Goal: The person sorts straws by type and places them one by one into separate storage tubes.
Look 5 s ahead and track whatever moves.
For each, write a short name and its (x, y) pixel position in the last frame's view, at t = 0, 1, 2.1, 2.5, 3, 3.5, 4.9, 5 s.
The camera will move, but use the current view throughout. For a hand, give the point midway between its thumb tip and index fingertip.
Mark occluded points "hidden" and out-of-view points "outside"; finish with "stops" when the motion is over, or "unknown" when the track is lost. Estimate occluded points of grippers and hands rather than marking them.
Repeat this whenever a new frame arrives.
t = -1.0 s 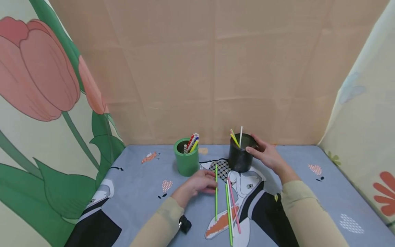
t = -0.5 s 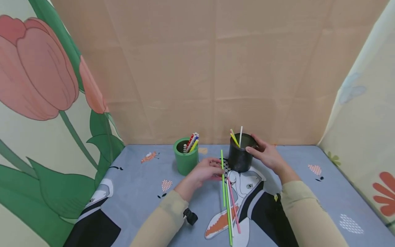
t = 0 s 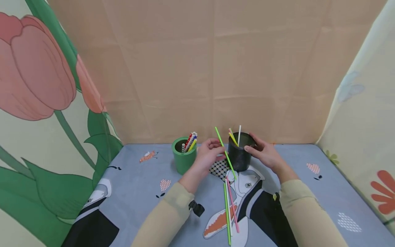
green plastic straw: (225, 152) (228, 126) (239, 139) stops
left hand: (231, 145) (233, 121) (232, 156) (232, 179) (232, 190) (233, 196) (231, 198) (231, 198)

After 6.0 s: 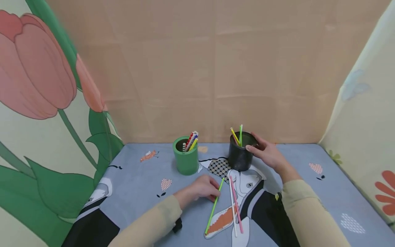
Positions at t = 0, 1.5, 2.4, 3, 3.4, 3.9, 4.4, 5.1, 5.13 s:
green plastic straw: (215, 206) (214, 172) (219, 134) (225, 129) (230, 131) (237, 138) stops
left hand: (227, 194) (222, 161) (222, 127) (227, 122) (233, 125) (236, 128) (232, 132) (234, 152) (235, 154)

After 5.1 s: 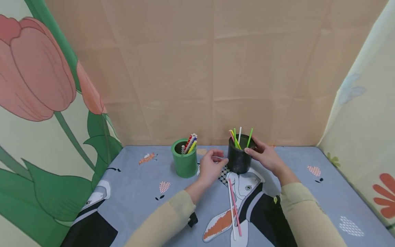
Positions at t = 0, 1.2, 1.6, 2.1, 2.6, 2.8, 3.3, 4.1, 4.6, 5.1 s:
white plastic straw: (231, 209) (231, 209) (231, 209) (231, 209) (228, 209) (229, 209) (229, 209) (227, 209) (222, 205) (221, 205)
left hand: (233, 157) (238, 195) (238, 196) (238, 197) (233, 197) (235, 196) (235, 197) (234, 198) (230, 195) (231, 195)

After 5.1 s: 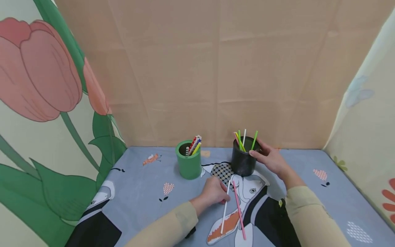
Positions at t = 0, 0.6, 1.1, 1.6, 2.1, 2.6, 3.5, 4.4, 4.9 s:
white plastic straw: (225, 207) (223, 205) (221, 202) (222, 197) (225, 175) (226, 144) (239, 142) (238, 145) (238, 145)
left hand: (235, 197) (235, 196) (233, 192) (234, 186) (235, 165) (231, 139) (244, 136) (239, 145) (246, 177)

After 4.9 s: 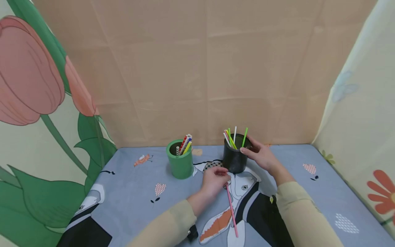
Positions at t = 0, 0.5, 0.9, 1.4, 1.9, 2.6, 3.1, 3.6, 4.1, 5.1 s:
pink plastic straw: (231, 208) (238, 206) (238, 207) (233, 207) (228, 206) (225, 203) (225, 202) (226, 202) (225, 200) (222, 144)
left hand: (237, 174) (239, 192) (244, 194) (241, 196) (239, 197) (238, 195) (237, 193) (237, 193) (236, 190) (228, 136)

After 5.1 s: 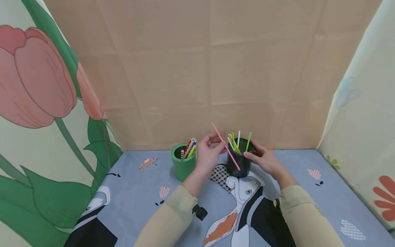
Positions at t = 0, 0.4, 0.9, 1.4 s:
pink plastic straw: (226, 146) (224, 132) (232, 139) (234, 141)
left hand: (231, 139) (230, 128) (237, 132) (240, 136)

